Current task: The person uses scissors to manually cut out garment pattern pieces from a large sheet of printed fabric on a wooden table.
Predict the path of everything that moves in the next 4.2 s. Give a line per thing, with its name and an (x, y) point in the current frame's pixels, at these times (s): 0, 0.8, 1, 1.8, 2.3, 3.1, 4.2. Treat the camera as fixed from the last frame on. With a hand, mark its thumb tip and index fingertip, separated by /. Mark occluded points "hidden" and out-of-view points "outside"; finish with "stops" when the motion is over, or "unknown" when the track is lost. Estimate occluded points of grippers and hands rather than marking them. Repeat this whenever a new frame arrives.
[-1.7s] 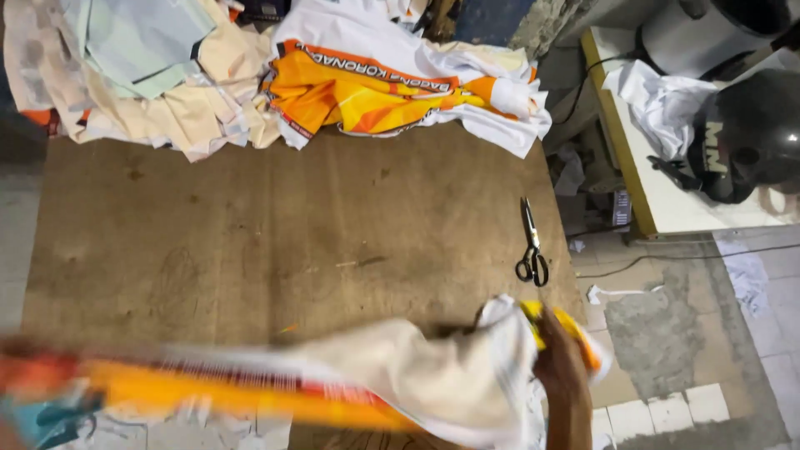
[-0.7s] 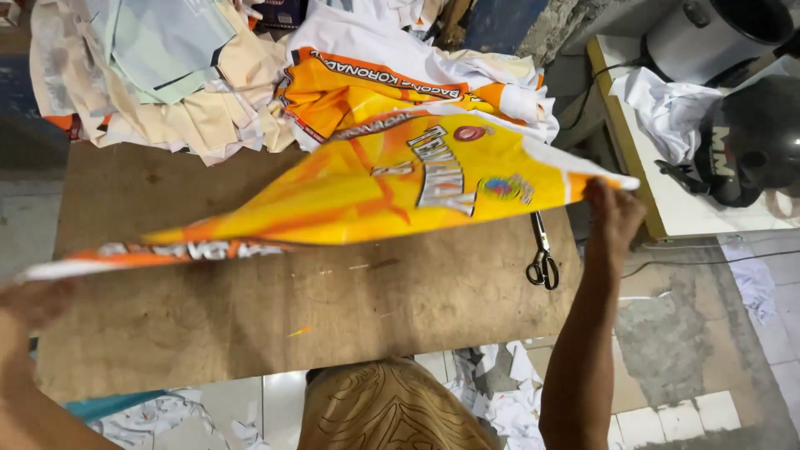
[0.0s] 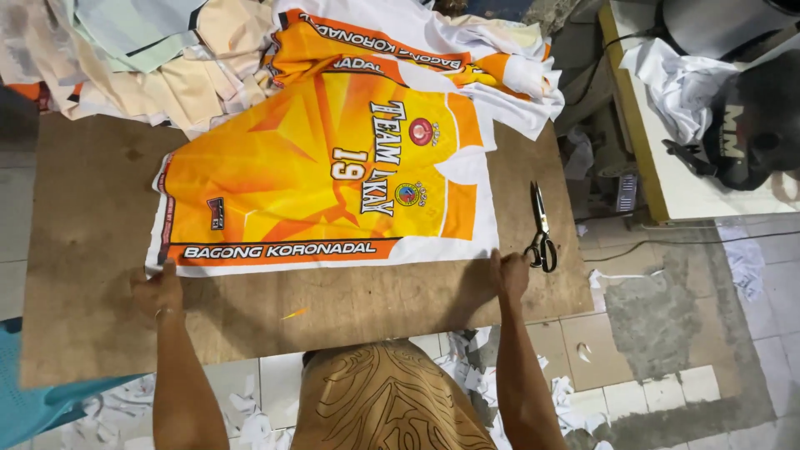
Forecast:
orange printed jersey fabric panel: (328, 175) (350, 79) (361, 29) (355, 154) (348, 231) (337, 266) (334, 238)

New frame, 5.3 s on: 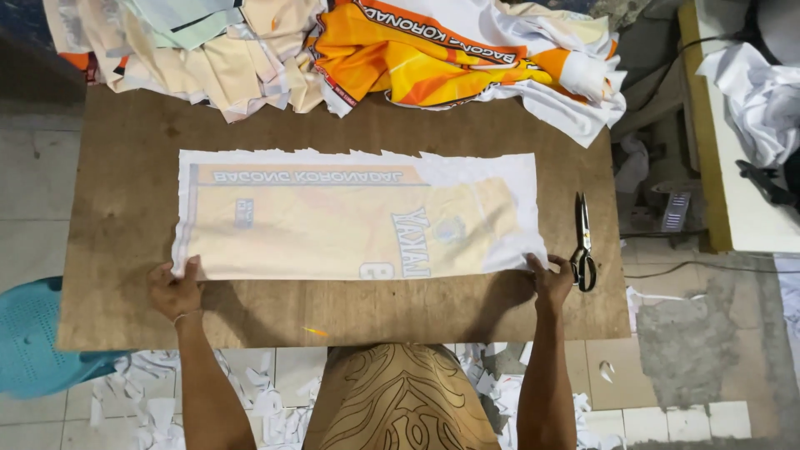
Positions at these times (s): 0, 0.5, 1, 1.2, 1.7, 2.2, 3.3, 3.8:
orange printed jersey fabric panel: (360, 219) (354, 224) (353, 242) (355, 244) (332, 252) (331, 254) (346, 255) (344, 251)
left hand: (190, 253)/(169, 262) (192, 267)/(155, 274) (326, 301)/(311, 267) (258, 284)/(226, 260) (199, 250)/(182, 249) (236, 200)/(237, 193) (162, 203)/(155, 198) (167, 194)/(160, 193)
right hand: (533, 252)/(551, 256) (526, 281)/(549, 272) (391, 320)/(395, 287) (407, 310)/(420, 277) (463, 283)/(485, 268) (430, 199)/(430, 196) (398, 231)/(413, 209) (397, 231)/(412, 207)

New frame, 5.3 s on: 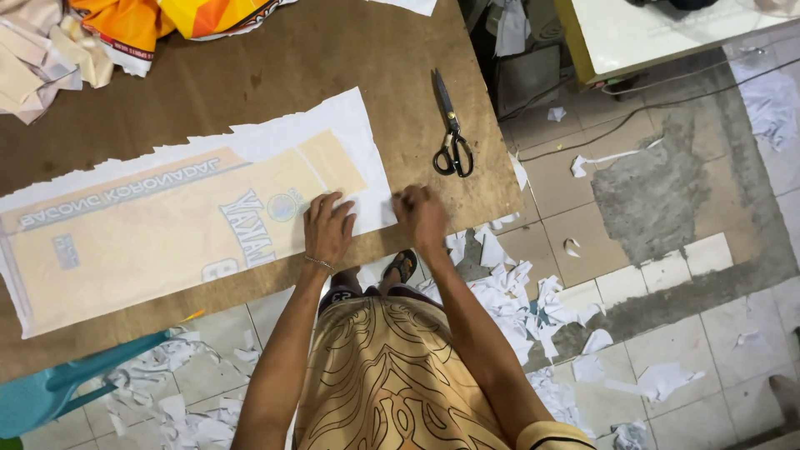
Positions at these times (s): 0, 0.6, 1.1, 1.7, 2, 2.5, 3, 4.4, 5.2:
orange printed jersey fabric panel: (200, 219) (200, 219) (200, 219) (200, 219) (200, 219) (200, 219) (197, 206) (206, 195) (195, 200)
black-handled scissors: (450, 130) (441, 185) (338, 302) (328, 285) (327, 284) (316, 263) (298, 256) (298, 210) (362, 225)
left hand: (353, 216)/(353, 205) (342, 210)/(339, 193) (306, 228)/(303, 203) (305, 248)/(299, 207) (307, 245)/(303, 200) (295, 232)/(294, 198) (284, 218)/(292, 198) (249, 186)/(268, 167) (285, 209)/(287, 189)
right hand: (395, 200)/(405, 199) (422, 217)/(442, 199) (323, 325)/(346, 315) (310, 301)/(333, 298) (306, 297)/(328, 295) (291, 283)/(318, 284) (278, 265)/(291, 272) (281, 192)/(289, 218) (356, 257)/(385, 243)

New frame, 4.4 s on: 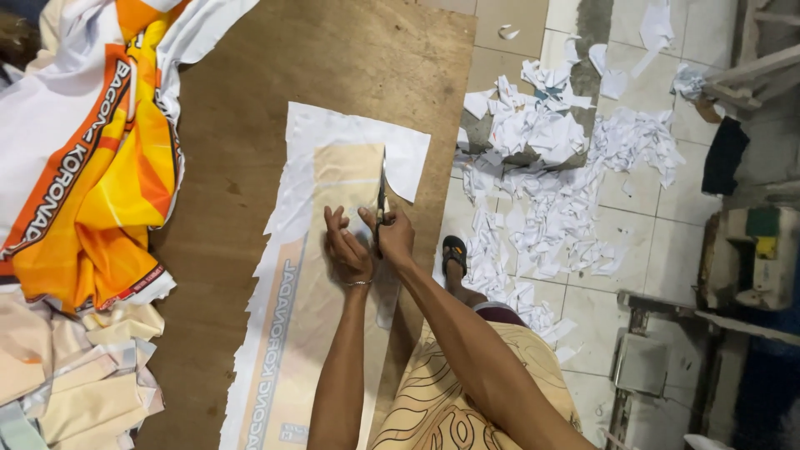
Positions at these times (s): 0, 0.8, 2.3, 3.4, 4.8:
orange printed jersey fabric panel: (312, 294) (313, 304) (323, 324) (318, 331) (328, 331)
black-handled scissors: (380, 206) (427, 153) (413, 129) (354, 139) (373, 160)
left hand: (340, 231)/(332, 206) (377, 212)/(358, 203) (374, 197)/(355, 197) (374, 200)/(354, 199) (341, 364)/(340, 391)
right hand: (358, 210)/(380, 221) (453, 173)/(453, 143) (436, 140)/(436, 125) (384, 146)/(378, 131) (410, 153)/(390, 147)

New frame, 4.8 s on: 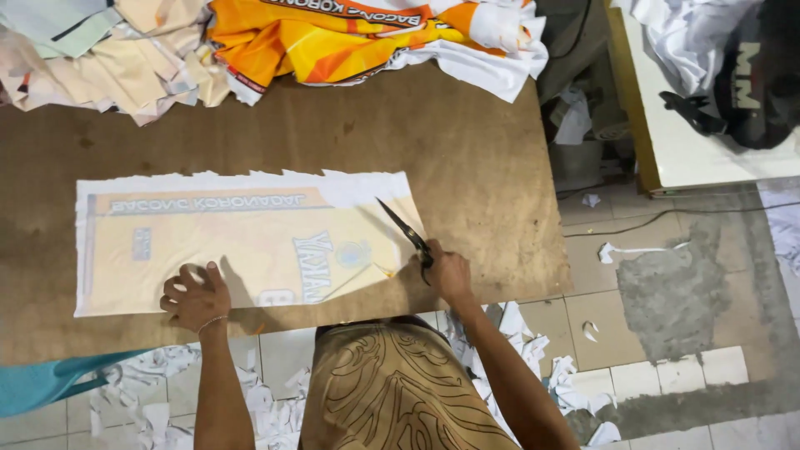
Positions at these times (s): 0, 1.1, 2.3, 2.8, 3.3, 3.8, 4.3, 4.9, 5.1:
orange printed jersey fabric panel: (250, 244) (262, 241) (239, 245) (228, 241) (219, 243) (218, 244) (229, 256) (291, 243) (288, 245)
black-handled scissors: (411, 235) (453, 220) (401, 224) (384, 239) (355, 244) (336, 229) (421, 185) (434, 205) (441, 209)
white fabric offcut: hidden hidden hidden (383, 213) (383, 213) (383, 213) (515, 302) hidden hidden
left hand: (213, 263)/(186, 270) (426, 286)/(417, 271) (430, 294)/(422, 263) (316, 266)/(316, 255) (309, 270)/(314, 256) (307, 273)/(311, 258) (437, 256)/(443, 247) (271, 260)/(258, 247) (278, 266)/(261, 252)
right hand: (429, 266)/(428, 246) (470, 245)/(468, 217) (424, 245)/(419, 222) (389, 268)/(406, 244) (349, 275)/(366, 262) (330, 255)/(341, 252) (399, 212)/(426, 204) (450, 234)/(457, 216) (453, 236)/(462, 211)

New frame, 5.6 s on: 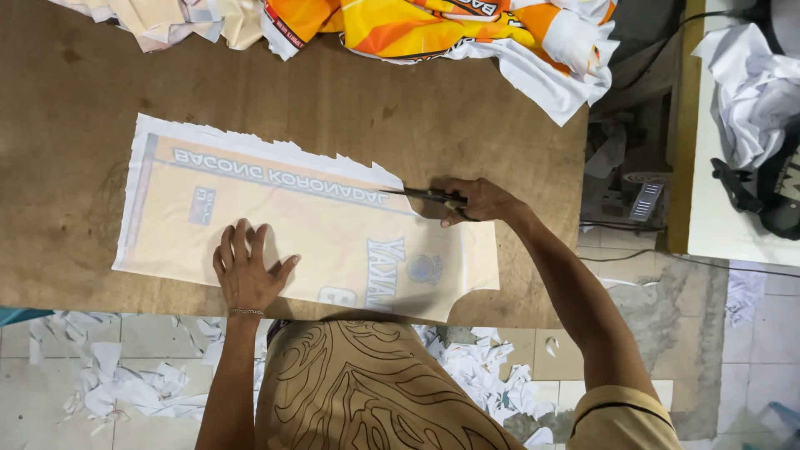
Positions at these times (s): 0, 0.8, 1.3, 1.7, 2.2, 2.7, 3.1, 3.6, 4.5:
orange printed jersey fabric panel: (300, 225) (298, 227) (284, 227) (273, 225) (270, 225) (261, 228) (255, 233) (258, 235) (281, 236)
black-handled scissors: (429, 195) (397, 189) (361, 182) (337, 178) (319, 175) (284, 159) (259, 160) (216, 152) (167, 331)
left hand: (296, 259)/(264, 229) (298, 259)/(264, 229) (295, 261)/(262, 231) (289, 256)/(257, 229) (281, 253)/(250, 218) (234, 227)/(208, 201) (220, 219)/(205, 189) (215, 221)/(203, 190) (95, 272)/(88, 245)
right hand: (438, 229)/(447, 196) (396, 224)/(408, 186) (371, 215)/(385, 185) (336, 205)/(355, 185) (324, 203)/(339, 179) (293, 195)/(307, 170) (263, 193)/(279, 164) (217, 188)/(240, 158) (181, 363)/(177, 343)

